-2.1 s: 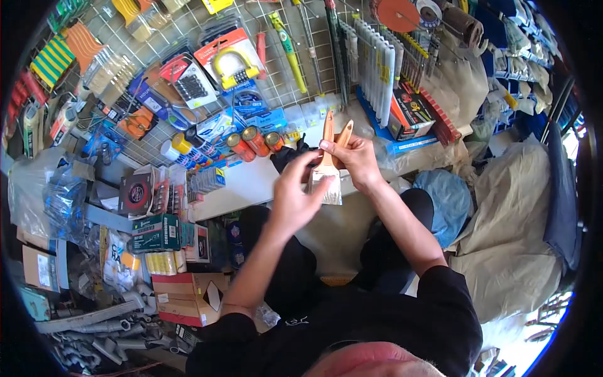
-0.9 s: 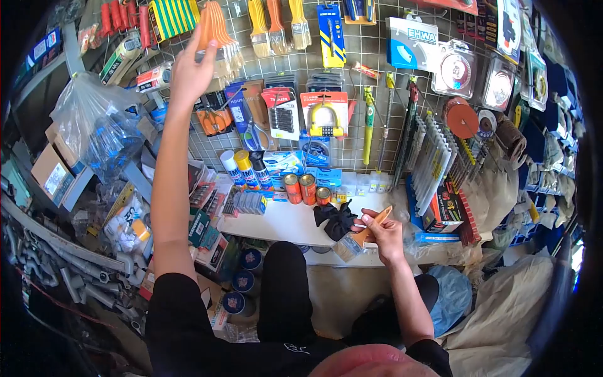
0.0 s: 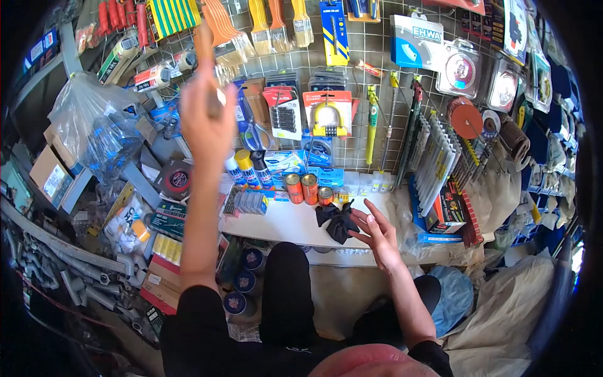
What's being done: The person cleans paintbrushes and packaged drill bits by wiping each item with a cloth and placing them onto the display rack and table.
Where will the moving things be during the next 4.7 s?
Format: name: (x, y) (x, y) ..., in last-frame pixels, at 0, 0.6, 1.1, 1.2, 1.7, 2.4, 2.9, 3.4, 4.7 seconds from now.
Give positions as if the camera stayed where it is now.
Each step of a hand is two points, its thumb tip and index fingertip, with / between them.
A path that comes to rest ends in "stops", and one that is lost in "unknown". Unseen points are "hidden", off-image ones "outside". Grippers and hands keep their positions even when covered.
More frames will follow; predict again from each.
orange-handled paintbrush: (208, 71) (222, 35) (236, 27) (236, 29) (234, 34) stops
black cloth: (336, 221) (336, 221) (336, 221) (336, 221) (336, 221) (336, 221) (336, 221) hidden (371, 183)
blue and yellow drill bit pack: (334, 34) (334, 34) (334, 34) (334, 34) (336, 23) (339, 27) (336, 16) (416, 176) (381, 213)
left hand: (232, 89)/(211, 65) (225, 44)/(206, 23) (246, 41)/(231, 20) (246, 41)/(232, 19) (353, 38)/(323, 20) (354, 32)/(318, 10) (347, 17)/(320, 4) (415, 190)/(417, 170) (378, 188)/(375, 176)
right hand: (371, 216)/(366, 201) (361, 222)/(356, 207) (365, 220)/(361, 206) (367, 219)/(363, 206) (364, 218)/(362, 205) (389, 217)/(387, 203) (381, 216)/(380, 202) (417, 204)/(394, 192) (389, 210)/(375, 220)

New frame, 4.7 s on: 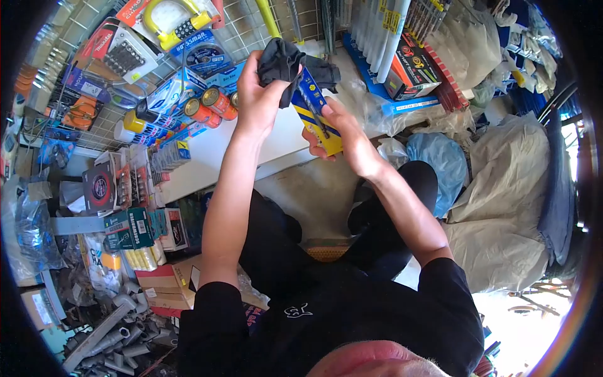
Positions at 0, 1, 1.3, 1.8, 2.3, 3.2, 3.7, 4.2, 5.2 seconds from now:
black cloth: (285, 66) (361, 99) (349, 84) (285, 123) (276, 101) (305, 125) (255, 72) (325, 80) (280, 130)
blue and yellow drill bit pack: (315, 111) (362, 68) (369, 92) (322, 121) (301, 114) stops
blue and yellow drill bit pack: hidden hidden hidden hidden hidden hidden (303, 77) (332, 61) (300, 93)
left hand: (297, 70)/(284, 54) (355, 130)/(369, 100) (350, 111)/(355, 86) (297, 103)/(293, 93) (272, 103)/(262, 94) (307, 132)/(302, 116) (220, 74)/(225, 57) (325, 110)/(328, 83) (270, 86)/(276, 99)
right hand: (328, 100)/(311, 122) (401, 78)/(348, 72) (399, 80)/(345, 73) (319, 103)/(318, 104) (282, 15)/(274, 13) unknown

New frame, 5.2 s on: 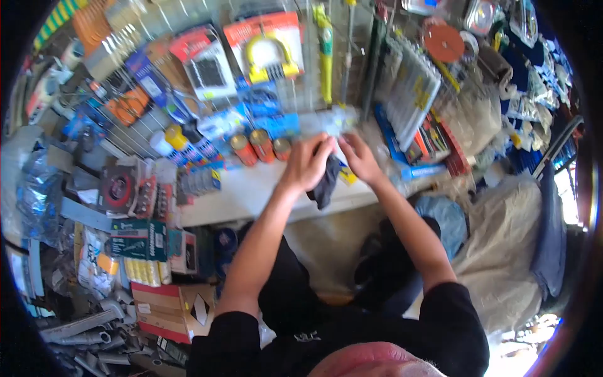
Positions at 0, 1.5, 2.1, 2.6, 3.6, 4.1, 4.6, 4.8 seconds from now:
black cloth: (323, 179) (397, 143) (395, 158) (329, 179) (402, 159) (395, 159) stops
blue and yellow drill bit pack: (339, 151) hidden hidden (382, 158) stops
blue and yellow drill bit pack: hidden outside (402, 152) (337, 142) (356, 170) stops
left hand: (332, 141)/(331, 153) outside (385, 168)/(383, 138) (299, 158)/(320, 135) (336, 124)/(339, 115) outside outside outside
right hand: (338, 145)/(342, 134) (419, 135)/(403, 123) (405, 168)/(396, 138) (336, 201)/(323, 180) (415, 146)/(408, 136) (404, 147)/(399, 138) stops

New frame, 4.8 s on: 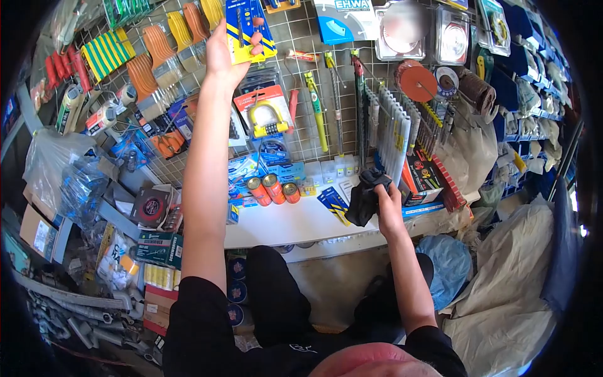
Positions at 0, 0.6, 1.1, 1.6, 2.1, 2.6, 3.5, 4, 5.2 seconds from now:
black cloth: (367, 196) (383, 182) (321, 202) (356, 195) (398, 184) (396, 185) (391, 182) (340, 202) (329, 271)
blue and yellow drill bit pack: (245, 30) (357, 184) (343, 194) (334, 200) (338, 205) (338, 205) (338, 205) hidden hidden
blue and yellow drill bit pack: (268, 40) (268, 40) (268, 40) (268, 40) (268, 40) (259, 26) (242, 30) (330, 184) (336, 203)
left hand: (225, 19)/(249, 14) (350, 205)/(353, 183) (299, 209)/(320, 193) (338, 189)/(341, 192) (305, 126)/(307, 122) (266, 42)/(248, 35) (237, 21)/(246, 18) (320, 205)/(335, 192) (340, 201)/(335, 196)
right hand: (375, 185)/(371, 177) (392, 185)/(389, 168) (323, 219)/(315, 200) (369, 187)/(367, 178) (426, 175)/(412, 163) (422, 177)/(409, 166) (418, 176)/(404, 165) (337, 215)/(332, 213) (329, 269)/(327, 262)

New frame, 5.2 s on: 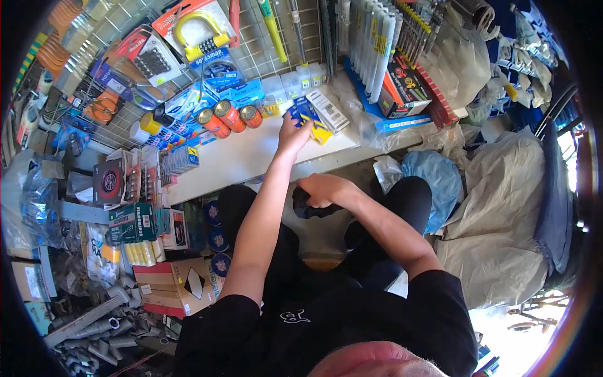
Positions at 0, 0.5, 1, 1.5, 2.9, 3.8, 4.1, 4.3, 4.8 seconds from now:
black cloth: (311, 203) (282, 148) (259, 151) (248, 159) (263, 159) (267, 160) (273, 164) (277, 166) (277, 167)
left hand: (310, 118)/(304, 113) (267, 137)/(290, 130) (237, 143)/(257, 134) (227, 150)/(248, 140) (248, 148)/(255, 130) (252, 150)/(261, 134) unknown
right hand: (310, 201)/(306, 192) (291, 149)/(278, 111) outside outside unknown

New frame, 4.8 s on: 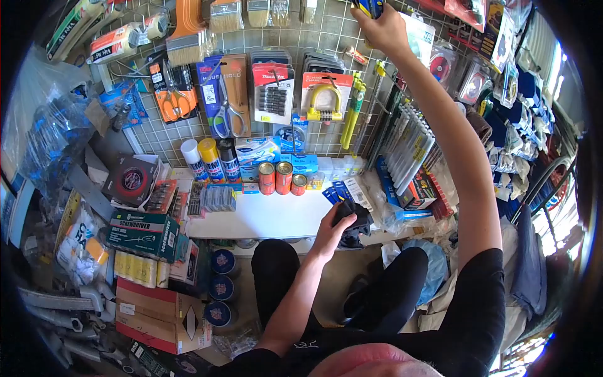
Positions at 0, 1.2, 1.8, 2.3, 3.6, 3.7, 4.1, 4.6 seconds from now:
black cloth: (352, 223) (357, 226) (360, 228) (363, 231) (341, 23) (343, 20) (346, 14) (346, 1)
bunch of blue and yellow drill bit packs: (369, 8) (363, 30) (362, 20) (355, 18) (443, 131) (444, 152) (458, 164) (461, 166)
left hand: (355, 214)/(355, 207) (360, 219)/(360, 211) (364, 223)/(363, 213) (368, 227)/(364, 216) (352, 21)/(344, 2) (351, 21)/(346, 3) (349, 20)/(349, 9) outside
right hand: (354, 13)/(375, 11) (353, 32)/(371, 30) (353, 18)/(371, 15) (342, 17)/(358, 14) (444, 128)/(450, 117) (444, 148)/(451, 138) (459, 162)/(464, 152) (463, 165)/(468, 155)

